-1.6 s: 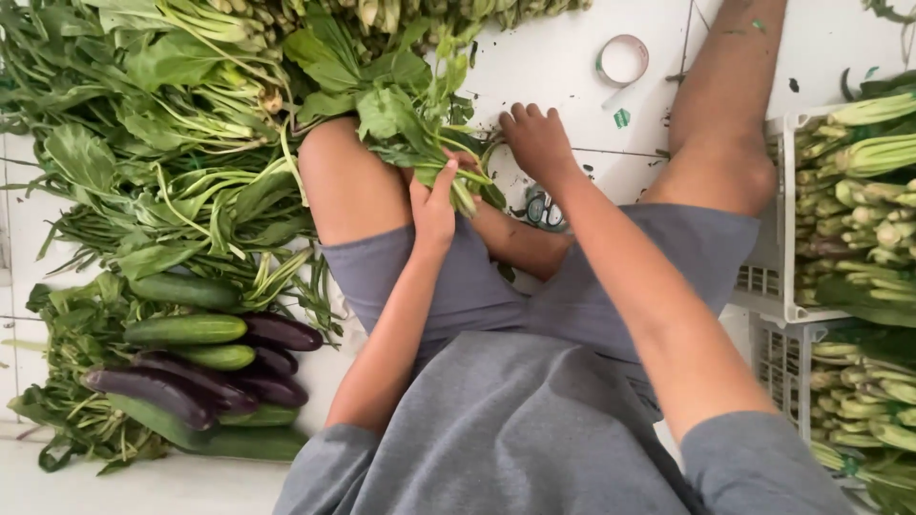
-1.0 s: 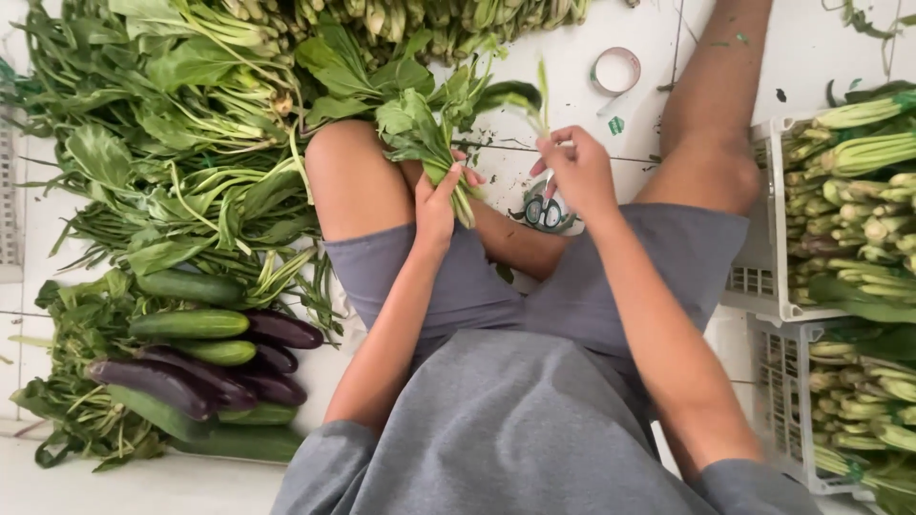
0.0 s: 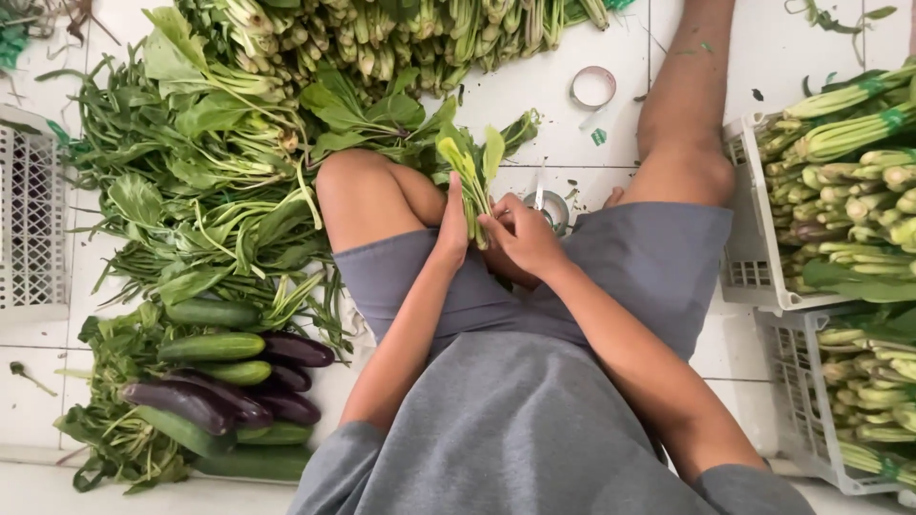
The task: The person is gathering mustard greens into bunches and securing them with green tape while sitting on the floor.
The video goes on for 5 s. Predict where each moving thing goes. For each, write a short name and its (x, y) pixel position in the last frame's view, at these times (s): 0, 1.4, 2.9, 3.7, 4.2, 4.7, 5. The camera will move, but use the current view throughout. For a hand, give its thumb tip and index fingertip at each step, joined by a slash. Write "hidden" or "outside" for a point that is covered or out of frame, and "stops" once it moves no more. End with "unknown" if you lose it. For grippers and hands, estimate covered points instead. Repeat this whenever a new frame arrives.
bunch of mustard greens: (469, 175) (499, 187) (502, 174) (502, 175) (499, 175) (508, 171) (508, 173)
green tape roll: (548, 210) (548, 210) (548, 210) (549, 219) (529, 208) (538, 215) (537, 215)
left hand: (456, 176)/(480, 179) (515, 215)/(505, 236) (509, 203)/(504, 213) (505, 204)/(503, 213) (501, 203)/(501, 206) (524, 202)/(513, 201) (526, 204)/(513, 201)
right hand: (482, 220)/(496, 222) (551, 168)/(512, 190) (598, 148)/(573, 164) (556, 204)/(571, 194) (545, 210)/(557, 202) (562, 211)/(567, 199) (557, 213)/(567, 204)

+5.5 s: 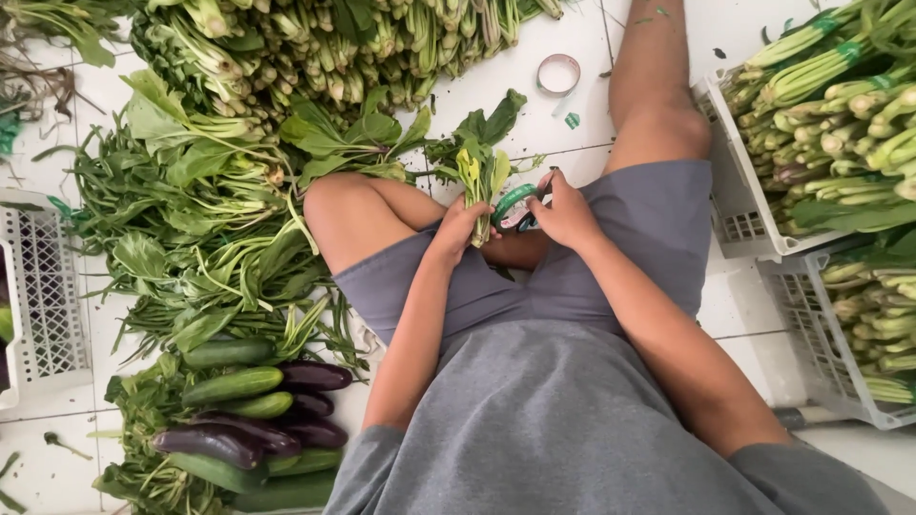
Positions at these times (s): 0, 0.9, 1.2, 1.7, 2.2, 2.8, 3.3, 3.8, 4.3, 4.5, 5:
green tape roll: (515, 207) (512, 205) (513, 203) (516, 205) (513, 227) (508, 238) (510, 233) stops
right hand: (532, 200)/(541, 192) (532, 204)/(546, 180) (525, 202)/(522, 189) (508, 214)/(517, 194) (517, 213)/(520, 204) (503, 220)/(524, 228) (504, 217)/(509, 213) (502, 218)/(508, 209) (504, 215)/(531, 226) (502, 215)/(517, 218) (501, 215)/(514, 217)

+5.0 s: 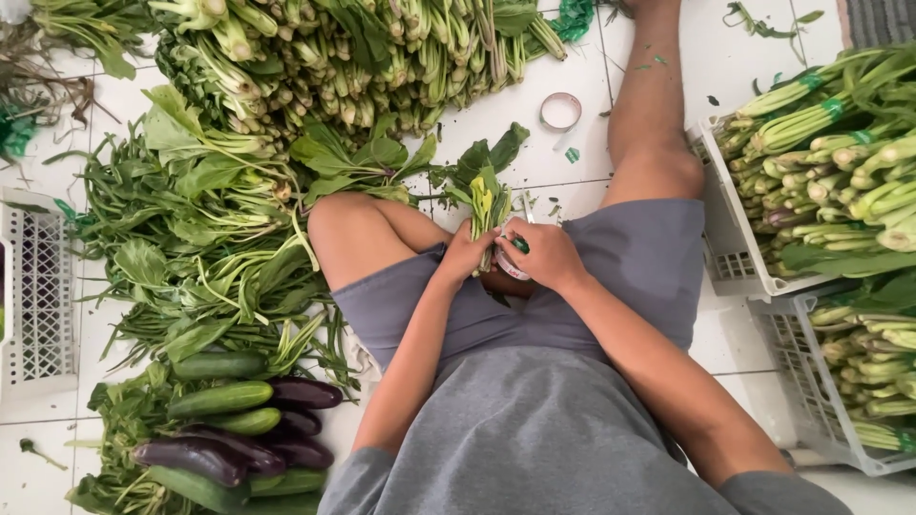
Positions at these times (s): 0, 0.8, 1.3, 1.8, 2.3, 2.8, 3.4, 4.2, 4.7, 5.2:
green tape roll: (512, 255) (511, 255) (513, 270) (514, 272) (514, 280) (512, 271) (512, 265) (512, 263) (513, 266) (515, 270)
left hand: (498, 227)/(489, 232) (499, 221)/(490, 226) (506, 233)/(489, 229) (507, 240)/(493, 234) (503, 242)/(492, 229) (507, 239)/(495, 228) (504, 233)/(493, 227) (504, 234)/(492, 227) (508, 237)/(494, 229) (510, 244)/(498, 230)
right hand: (503, 240)/(515, 242) (503, 238)/(506, 236) (516, 251)/(508, 247) (514, 248)/(520, 252) (516, 255)/(523, 259) (525, 254)/(529, 264) (528, 256)/(516, 239) (530, 244)/(514, 229) (523, 241)/(520, 239) (518, 251)/(516, 247)

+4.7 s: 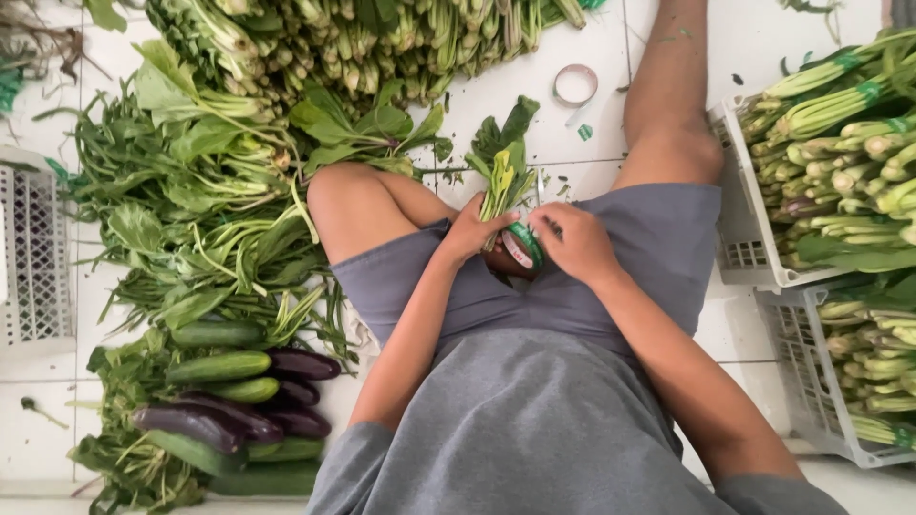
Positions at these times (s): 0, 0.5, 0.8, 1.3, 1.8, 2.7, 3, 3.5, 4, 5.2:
bunch of mustard greens: (502, 172) (506, 175) (504, 175) (504, 176) (507, 173) (520, 173) (525, 175) (524, 175) (529, 171) (516, 174)
green tape roll: (521, 246) (522, 250) (520, 248) (521, 248) (533, 248) (536, 255) (537, 256) (538, 257) (535, 255) (530, 226)
left hand: (516, 215)/(502, 207) (518, 222)/(506, 208) (515, 218)/(503, 205) (516, 218)/(503, 204) (509, 221)/(501, 207) (519, 220)/(510, 195) (514, 232)/(514, 203) (503, 229)/(510, 202) (509, 226)/(514, 204) (484, 199)/(492, 189)
right hand: (533, 220)/(530, 218) (527, 231)/(525, 226) (530, 226)/(527, 224) (529, 229)/(530, 230) (542, 213)/(538, 220) (529, 211)/(522, 210) (520, 206)/(515, 207) (513, 210)/(512, 204) (508, 204)/(506, 199) (522, 223)/(522, 215)

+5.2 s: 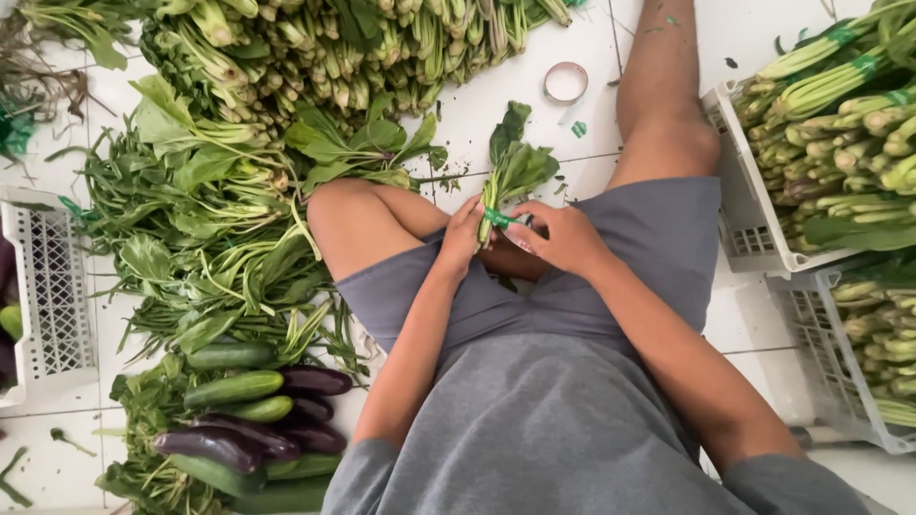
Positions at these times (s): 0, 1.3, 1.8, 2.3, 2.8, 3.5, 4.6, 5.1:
bunch of mustard greens: (510, 177) (501, 177) (505, 174) (508, 175) (511, 173) (521, 166) stops
green tape roll: (525, 230) (521, 224) (521, 225) (525, 223) (517, 220) (506, 216) (498, 201) (494, 198)
left hand: (479, 205)/(487, 194) (480, 202)/(486, 188) (486, 204)/(491, 189) (495, 212)/(500, 186) (492, 227)/(498, 188) (504, 225)/(512, 200) (486, 209)/(501, 191) (481, 209)/(496, 193)
right hand: (516, 229)/(516, 220) (525, 216)/(508, 216) (531, 210)/(512, 217) (519, 210)/(519, 222) (503, 226)/(527, 224) (519, 216)/(532, 215) (534, 197)/(531, 188) (536, 198)/(533, 184)

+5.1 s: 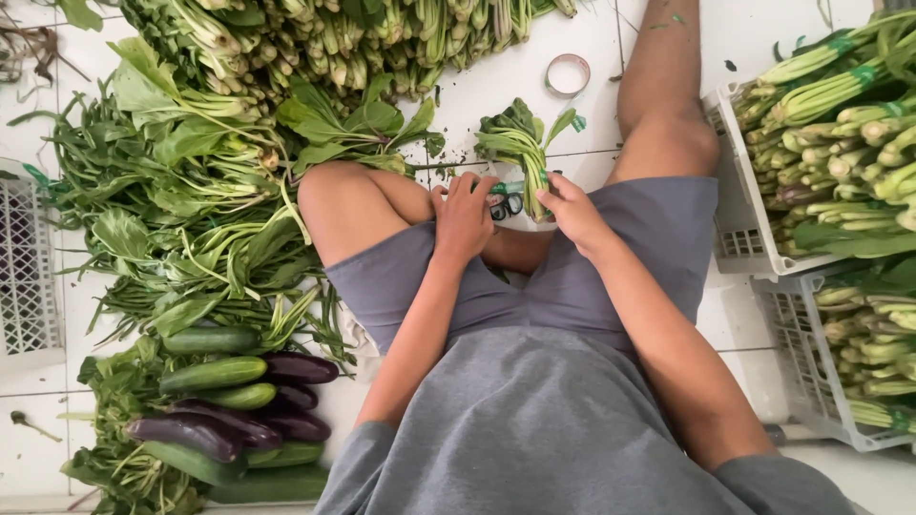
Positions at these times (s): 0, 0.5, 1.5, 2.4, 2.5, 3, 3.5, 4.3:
bunch of mustard greens: (525, 154) (521, 156) (502, 157) (492, 162) (491, 160) (482, 164) (483, 166) (471, 166)
green tape roll: (494, 190) (498, 194) (513, 189) (501, 193) (500, 190) (522, 177) (525, 181) hidden
left hand: (481, 201)/(496, 185) (483, 198)/(505, 187) (467, 182)/(469, 156) (473, 188)/(497, 193) (472, 187)/(495, 192) (481, 189)/(490, 191) (486, 187)/(492, 190) (472, 188)/(476, 192)
right hand: (536, 191)/(533, 177) (534, 195)/(532, 185) (523, 191)/(526, 179) (519, 192)/(517, 189) (518, 190)/(518, 187) (540, 179)/(541, 178) (530, 184)/(532, 184) (504, 209)/(510, 196)

